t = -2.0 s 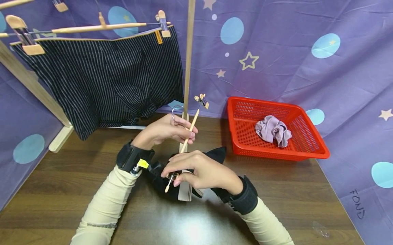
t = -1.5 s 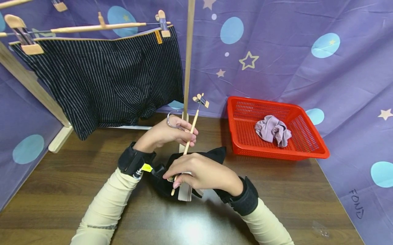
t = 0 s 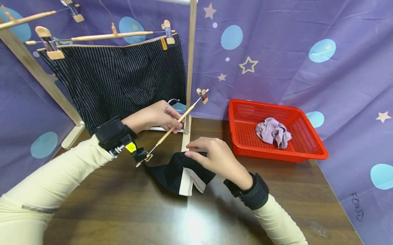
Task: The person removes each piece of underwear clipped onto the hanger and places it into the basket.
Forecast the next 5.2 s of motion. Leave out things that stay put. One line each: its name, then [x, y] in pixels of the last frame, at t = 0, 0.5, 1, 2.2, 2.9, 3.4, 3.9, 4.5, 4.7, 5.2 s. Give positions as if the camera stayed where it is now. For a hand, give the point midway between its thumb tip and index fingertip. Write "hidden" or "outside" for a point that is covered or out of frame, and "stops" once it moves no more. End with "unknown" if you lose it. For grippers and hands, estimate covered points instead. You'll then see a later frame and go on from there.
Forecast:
black underwear with beige waistband: [181, 170] [177, 171] [175, 171] [179, 176] [191, 163] [209, 138] [227, 125] [250, 111] [259, 110] [281, 113]
wooden clip hanger: [174, 127] [170, 125] [169, 125] [173, 132] [176, 136] [176, 137] [176, 138] [177, 138] stops
left hand: [178, 127] [173, 125] [171, 127] [175, 133] [178, 137] [178, 138] [177, 140] stops
right hand: [182, 151] [173, 160] [174, 170] [182, 168] [197, 148] [217, 124] [235, 111] [259, 98] [267, 96] [286, 99]

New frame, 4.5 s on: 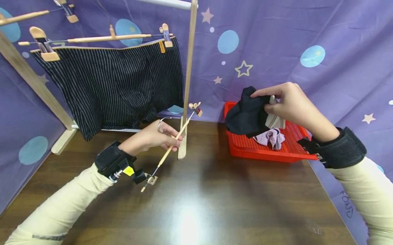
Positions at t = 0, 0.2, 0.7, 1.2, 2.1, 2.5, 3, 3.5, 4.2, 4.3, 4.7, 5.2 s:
black underwear with beige waistband: [252, 114] [263, 113] [288, 116] [292, 123] [293, 133] [291, 135] [287, 137] [284, 140] [279, 145] [279, 145] [276, 147] [276, 147]
wooden clip hanger: [175, 141] [176, 141] [178, 140] [178, 140] [180, 141] [180, 140] [178, 139] [175, 137] [170, 135] [169, 134] [160, 129] [146, 113]
left hand: [176, 142] [177, 143] [179, 143] [179, 143] [181, 144] [181, 143] [179, 141] [176, 139] [171, 137] [170, 136] [163, 131] [152, 115]
right hand: [256, 101] [264, 99] [281, 102] [288, 109] [284, 122] [282, 125] [279, 127] [276, 132] [272, 135] [272, 135] [272, 131] unknown

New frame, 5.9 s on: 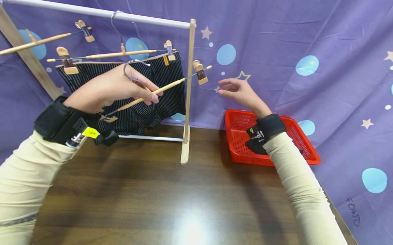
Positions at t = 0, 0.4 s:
wooden clip hanger: [149, 96] [146, 85]
left hand: [157, 97] [156, 88]
right hand: [215, 88] [190, 85]

